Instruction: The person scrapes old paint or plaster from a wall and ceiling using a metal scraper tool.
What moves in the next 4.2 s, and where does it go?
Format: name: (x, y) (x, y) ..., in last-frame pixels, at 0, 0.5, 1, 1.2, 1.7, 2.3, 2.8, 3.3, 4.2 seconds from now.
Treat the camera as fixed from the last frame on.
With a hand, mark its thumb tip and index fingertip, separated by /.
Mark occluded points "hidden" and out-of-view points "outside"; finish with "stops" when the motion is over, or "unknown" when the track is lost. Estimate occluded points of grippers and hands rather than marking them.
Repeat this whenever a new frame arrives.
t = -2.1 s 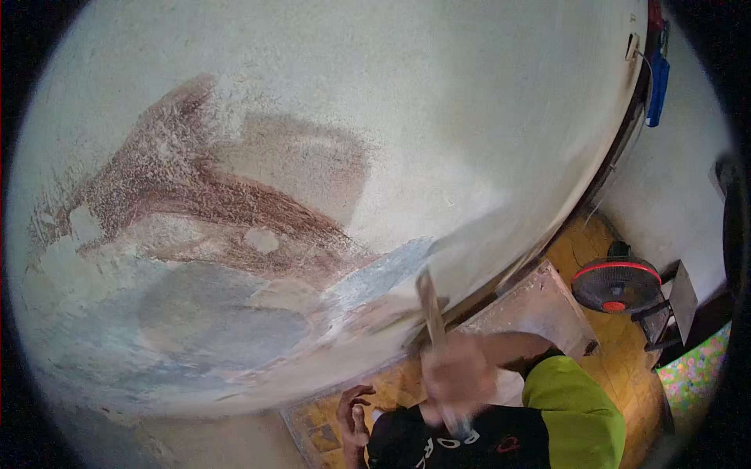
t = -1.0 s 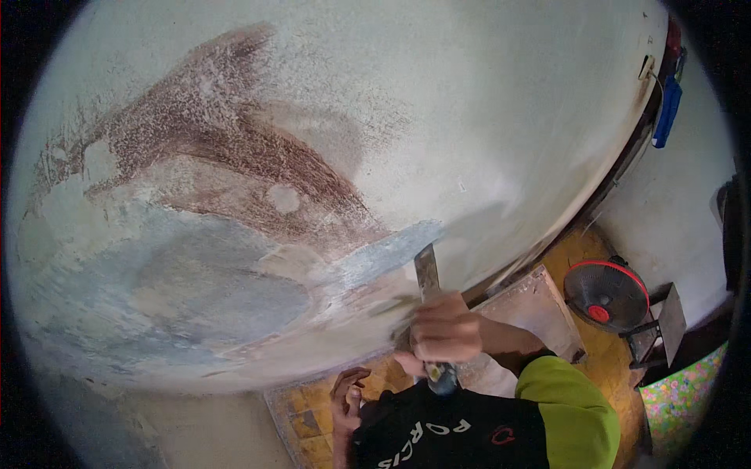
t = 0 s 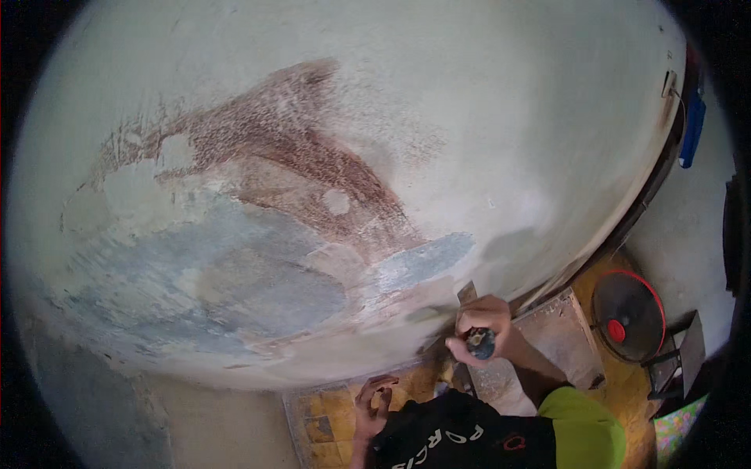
metal scraper with dark patterned handle: (473, 314) (425, 352) (426, 344) (445, 299) (445, 307) (442, 311) (436, 327) (435, 339) (439, 309)
left hand: (387, 389)/(392, 381) (385, 391)/(391, 383) (356, 395)/(361, 390) (347, 394)/(352, 388) (363, 387)/(368, 381) (375, 385)/(380, 378) (387, 385)/(392, 378) (387, 385)/(392, 378) (381, 386)/(387, 379)
right hand: (451, 339)/(474, 335) (408, 433)/(412, 400) (419, 375)/(420, 370) (427, 343)/(433, 336) (425, 350)/(419, 344) (422, 368)/(435, 358) (434, 374)/(442, 365) (431, 373)/(440, 366) (424, 372)/(446, 360)

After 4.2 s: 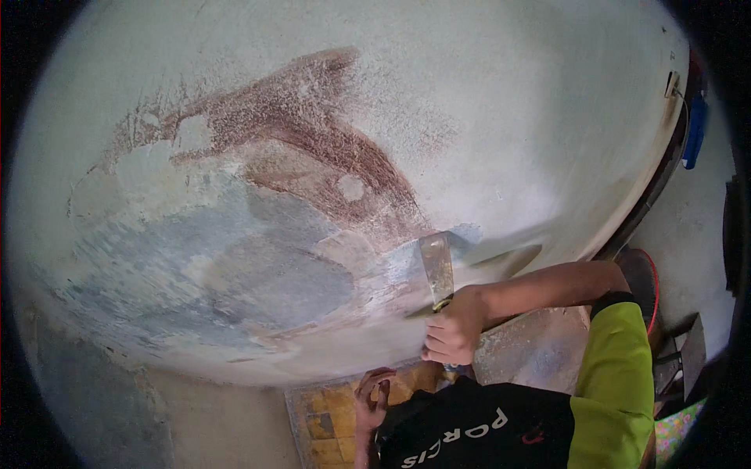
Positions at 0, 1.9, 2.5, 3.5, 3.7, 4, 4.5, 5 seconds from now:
metal scraper with dark patterned handle: (444, 303) (444, 301) (447, 302) (481, 399) (467, 389) (429, 382) (467, 349) (466, 315)
left hand: (384, 381)/(391, 374) (381, 398)/(386, 392) (367, 403)/(374, 398) (327, 401)/(333, 399) (329, 401)/(336, 398) (331, 398)/(337, 395) (334, 392)/(340, 390) (326, 395)/(330, 390)
right hand: (428, 365)/(450, 354) (435, 370)/(444, 364) (422, 365)/(449, 353) (498, 402)/(494, 397) (482, 396)/(472, 397) (449, 393)/(440, 395) (454, 372)/(471, 351) (466, 332)/(475, 311)

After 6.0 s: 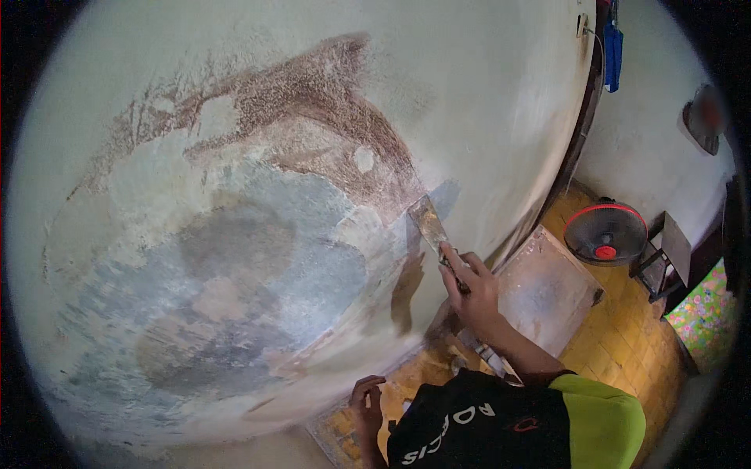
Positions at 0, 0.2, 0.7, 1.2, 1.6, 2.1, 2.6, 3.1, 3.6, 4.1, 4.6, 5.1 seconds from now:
metal scraper with dark patterned handle: (442, 249) (463, 280) (448, 263) (438, 250) (455, 211) (455, 240) (446, 258) (458, 231) (451, 238) (465, 269) (469, 426) (515, 467)
left hand: (374, 388)/(377, 383) (372, 389)/(376, 383) (373, 387)/(378, 382) (384, 381)/(389, 377) (388, 380)/(393, 375) (375, 381)/(378, 377) (375, 378)/(379, 374) (381, 375)/(386, 371) (378, 386)/(383, 382) (396, 410)/(397, 401) (446, 428)/(442, 413) (498, 462)/(494, 447)
right hand: (448, 275)/(445, 251) (461, 292)/(463, 268) (448, 279)/(449, 253) (447, 271)/(447, 240) (457, 252)/(455, 218) (459, 273)/(460, 238) (456, 281)/(456, 249) (466, 265)/(465, 230) (462, 269)/(460, 237) (459, 302)/(474, 268) (461, 436)/(467, 417) outside

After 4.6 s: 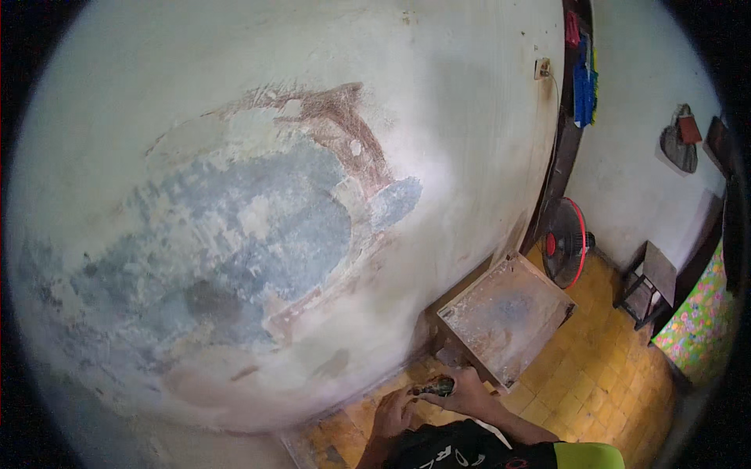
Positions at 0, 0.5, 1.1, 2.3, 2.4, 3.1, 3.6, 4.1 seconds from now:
metal scraper with dark patterned handle: (432, 388) (484, 446) (457, 437) (416, 235) (421, 258) (421, 277) (434, 375) (452, 357)
left hand: (414, 402)/(410, 388) (467, 447)/(463, 432) (393, 448)/(386, 439) (381, 375)/(381, 370) (382, 372)/(382, 367) (376, 383)/(377, 378) (374, 399)/(374, 392) unknown
right hand: (424, 398)/(431, 380) (471, 461)/(475, 454) (451, 452)/(454, 432) (442, 296)/(432, 265) (444, 300)/(432, 270) (417, 321)/(418, 294) (432, 388)/(429, 373) (436, 368)/(444, 362)

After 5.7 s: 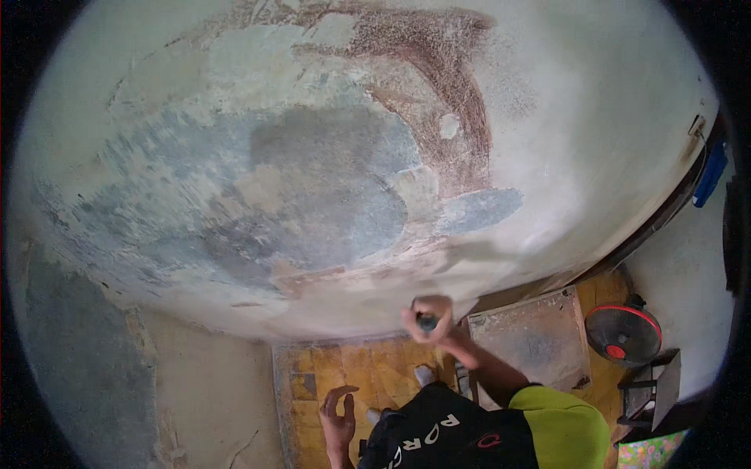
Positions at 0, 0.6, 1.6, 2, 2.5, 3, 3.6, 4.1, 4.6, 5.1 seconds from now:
metal scraper with dark patterned handle: (427, 317) (432, 367) (479, 275) (476, 279) (472, 281) (474, 296) (476, 278) (474, 298) (469, 287) (475, 275)
left hand: (347, 394)/(352, 389) (338, 404)/(342, 400) (364, 392)/(366, 388) (381, 387)/(383, 382) (378, 392)/(381, 385) (379, 394)/(381, 389) (373, 395)/(375, 389) (376, 395)/(381, 390) (379, 394)/(383, 389) (382, 395)/(386, 389)
right hand: (403, 310)/(417, 317) (412, 373)/(420, 371) (475, 291)/(493, 297) (462, 301)/(481, 309) (457, 289)/(473, 300) (450, 302)/(472, 310) (463, 302)/(487, 312) (457, 325)/(476, 327) (445, 330)/(467, 325) (446, 312)/(466, 316)

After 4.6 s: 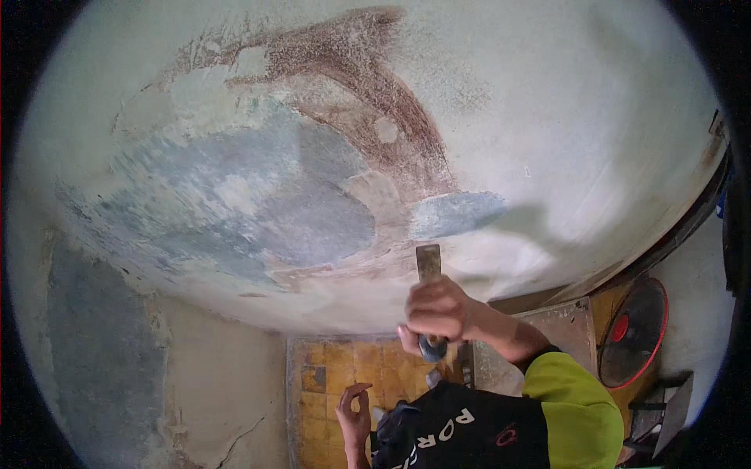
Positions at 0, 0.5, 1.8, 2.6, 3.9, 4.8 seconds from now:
metal scraper with dark patterned handle: (431, 297) (439, 284) (378, 378) (426, 334) (458, 300) (471, 299)
left hand: (363, 393)/(367, 388) (366, 394)/(370, 389) (347, 418)/(347, 412) (285, 400)/(287, 397) (332, 357)/(331, 351) (301, 277)/(263, 249)
right hand: (401, 337)/(426, 335) (404, 320)/(426, 326) (375, 385)/(378, 372) (418, 336)/(430, 318) (456, 330)/(471, 308) (470, 317)/(474, 321)

